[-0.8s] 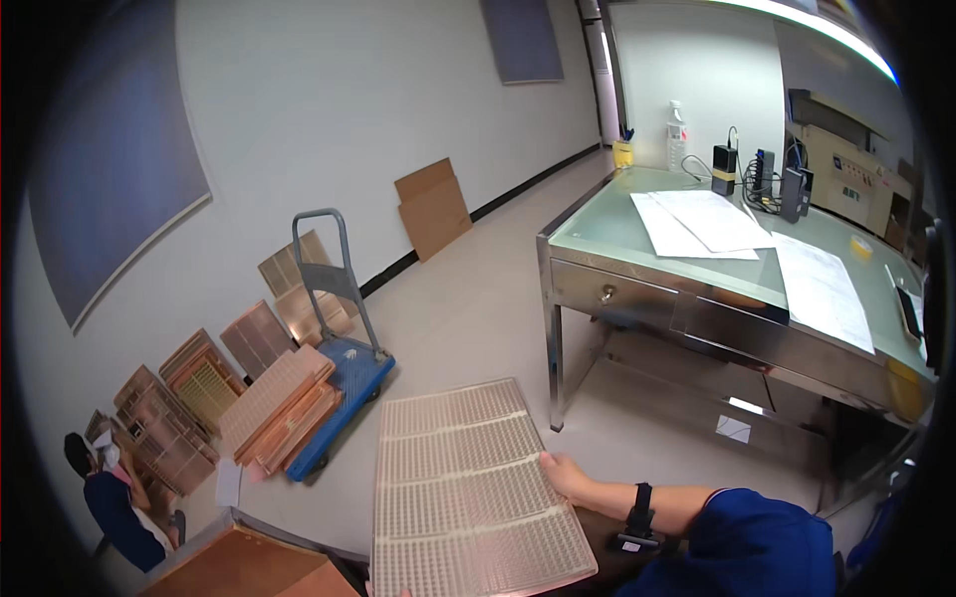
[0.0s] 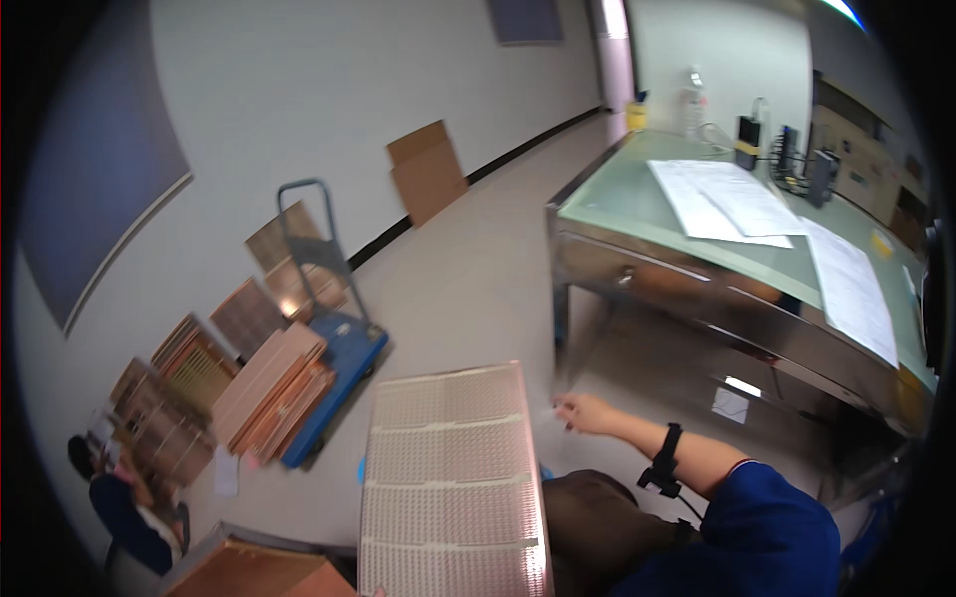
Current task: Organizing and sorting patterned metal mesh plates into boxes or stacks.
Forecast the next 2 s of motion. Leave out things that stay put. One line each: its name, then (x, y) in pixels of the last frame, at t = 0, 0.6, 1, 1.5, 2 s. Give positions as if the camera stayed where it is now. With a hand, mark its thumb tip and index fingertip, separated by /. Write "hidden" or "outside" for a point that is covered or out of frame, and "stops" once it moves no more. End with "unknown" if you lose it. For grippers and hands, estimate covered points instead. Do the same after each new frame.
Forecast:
copper patterned mesh plate stack: (451, 481) (443, 496) (461, 496) (492, 488) (485, 499)
left hand: (378, 590)/(377, 575) outside (427, 594)/(428, 587) (418, 573)/(417, 568) (407, 577)/(395, 569)
right hand: (556, 412)/(551, 404) (478, 372)/(485, 372) (544, 383)/(554, 384) (604, 393)/(610, 393) (580, 402)/(574, 376)

